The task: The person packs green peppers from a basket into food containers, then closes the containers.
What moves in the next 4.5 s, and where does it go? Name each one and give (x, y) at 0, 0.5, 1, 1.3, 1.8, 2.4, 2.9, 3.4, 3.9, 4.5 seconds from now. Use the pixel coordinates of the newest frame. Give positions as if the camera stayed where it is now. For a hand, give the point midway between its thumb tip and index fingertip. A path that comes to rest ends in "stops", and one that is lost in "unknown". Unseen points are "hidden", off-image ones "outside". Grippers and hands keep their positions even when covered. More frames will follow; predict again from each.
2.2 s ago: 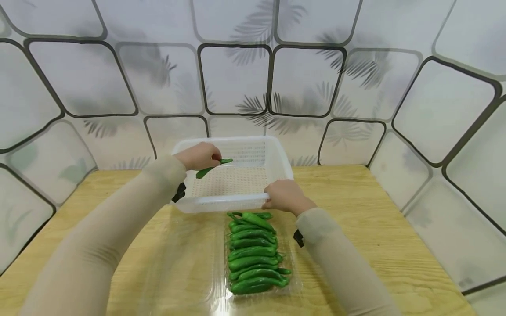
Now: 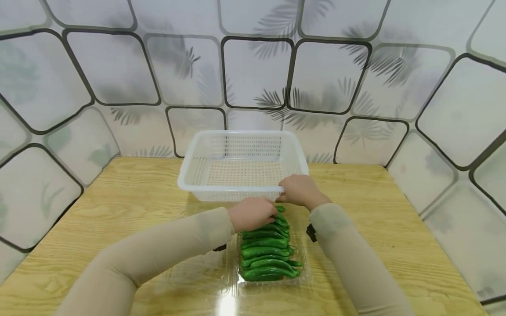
green pepper: (274, 220) (260, 224) (260, 224) (260, 224) (260, 224) (260, 224) (260, 224) (260, 224) (260, 224) hidden
clear plastic clamshell container: (266, 246) (266, 246) (266, 246) (266, 246) (266, 246) (264, 248) (260, 253) stops
left hand: (273, 223) (249, 227) (198, 232) (183, 229) (174, 228) (163, 228) (162, 225) (182, 216) (217, 221) (239, 241)
right hand: (281, 200) (281, 202) (274, 191) (292, 201) (293, 229) (292, 229) (291, 233) (292, 235) stops

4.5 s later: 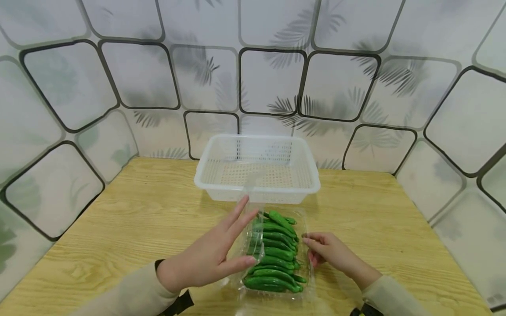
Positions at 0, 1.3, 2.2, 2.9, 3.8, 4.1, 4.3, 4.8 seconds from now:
left hand: (256, 232) (297, 254) unknown
right hand: (301, 237) (300, 237) (304, 229) (294, 205) (305, 214) (310, 218) (312, 222) (312, 236)

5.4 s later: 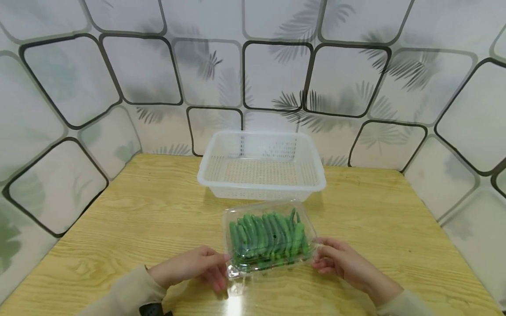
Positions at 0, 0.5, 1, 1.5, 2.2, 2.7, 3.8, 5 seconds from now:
left hand: (228, 267) (230, 266) (230, 262) (230, 258) (229, 257) stops
right hand: (313, 244) (313, 258) (310, 260) (309, 260) (307, 260) stops

